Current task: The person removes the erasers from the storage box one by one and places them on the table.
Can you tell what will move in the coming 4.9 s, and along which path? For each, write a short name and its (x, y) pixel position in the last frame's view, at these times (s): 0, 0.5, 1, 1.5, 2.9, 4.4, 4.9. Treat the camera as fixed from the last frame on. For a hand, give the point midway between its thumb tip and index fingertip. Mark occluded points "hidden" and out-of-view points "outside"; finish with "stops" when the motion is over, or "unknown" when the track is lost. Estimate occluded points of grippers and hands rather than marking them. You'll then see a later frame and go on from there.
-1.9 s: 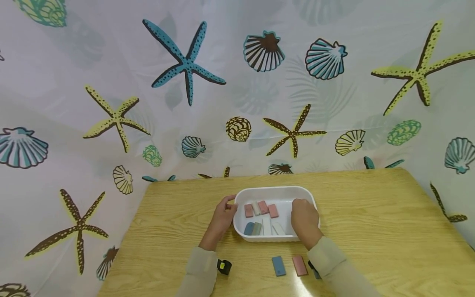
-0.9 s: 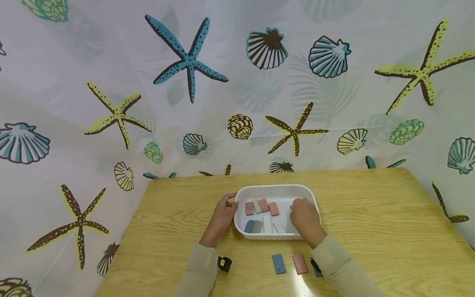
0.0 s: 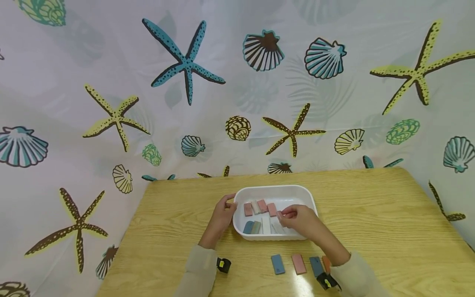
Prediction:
pink eraser with dark mark: (281, 217) (271, 230) (260, 253) (254, 257) stops
right hand: (279, 213) (272, 226) (260, 249) (255, 253) (260, 233) (277, 222) (273, 214)

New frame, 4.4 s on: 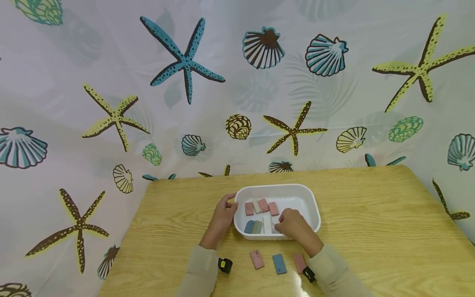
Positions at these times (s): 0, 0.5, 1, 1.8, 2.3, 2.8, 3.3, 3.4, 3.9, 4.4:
white eraser: (275, 224) (276, 221) (280, 220) (309, 240) (339, 252) (347, 264) stops
right hand: (278, 222) (274, 213) (279, 213) (305, 231) (332, 242) (341, 254) (340, 254) (340, 253) (315, 220) (282, 206)

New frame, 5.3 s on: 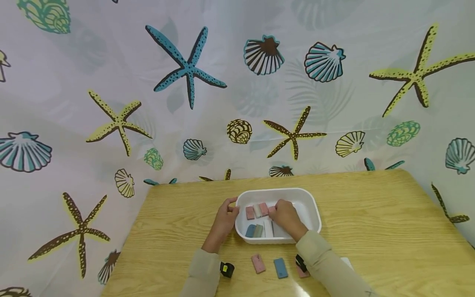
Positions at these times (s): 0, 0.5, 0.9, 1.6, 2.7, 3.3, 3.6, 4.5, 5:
pink eraser: (272, 211) (272, 211) (273, 212) (283, 224) (326, 273) (352, 287) (352, 288) stops
right hand: (273, 210) (273, 208) (273, 207) (281, 218) (321, 264) (345, 280) unknown

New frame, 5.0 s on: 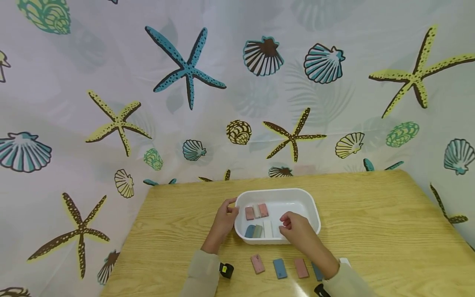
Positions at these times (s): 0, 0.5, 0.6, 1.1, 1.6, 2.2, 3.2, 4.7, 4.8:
long white eraser: (268, 229) (268, 229) (268, 229) (265, 224) (265, 221) (269, 220) (307, 253) (329, 286) (330, 288)
right hand: (280, 221) (271, 224) (270, 224) (266, 222) (266, 217) (271, 210) (303, 239) unknown

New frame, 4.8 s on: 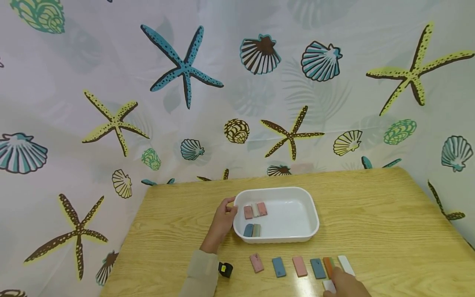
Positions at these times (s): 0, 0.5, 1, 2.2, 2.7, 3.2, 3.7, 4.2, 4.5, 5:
grey-green eraser: (256, 230) (256, 230) (256, 230) (256, 230) (256, 228) (255, 227) (256, 225) (260, 219) (262, 221) (271, 225)
right hand: (324, 281) (325, 281) (306, 247) (259, 227) (257, 227) (256, 225) (256, 221) (258, 211) (263, 212) (271, 216)

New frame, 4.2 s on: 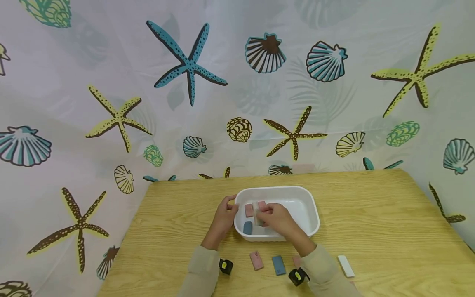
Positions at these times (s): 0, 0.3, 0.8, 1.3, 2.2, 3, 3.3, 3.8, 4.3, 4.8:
grey-green eraser: (260, 218) (263, 220) (272, 224) (284, 245) (305, 289) stops
right hand: (259, 210) (264, 211) (272, 215) (282, 235) (303, 281) (304, 283) (302, 274) (293, 228) (275, 212) (268, 206)

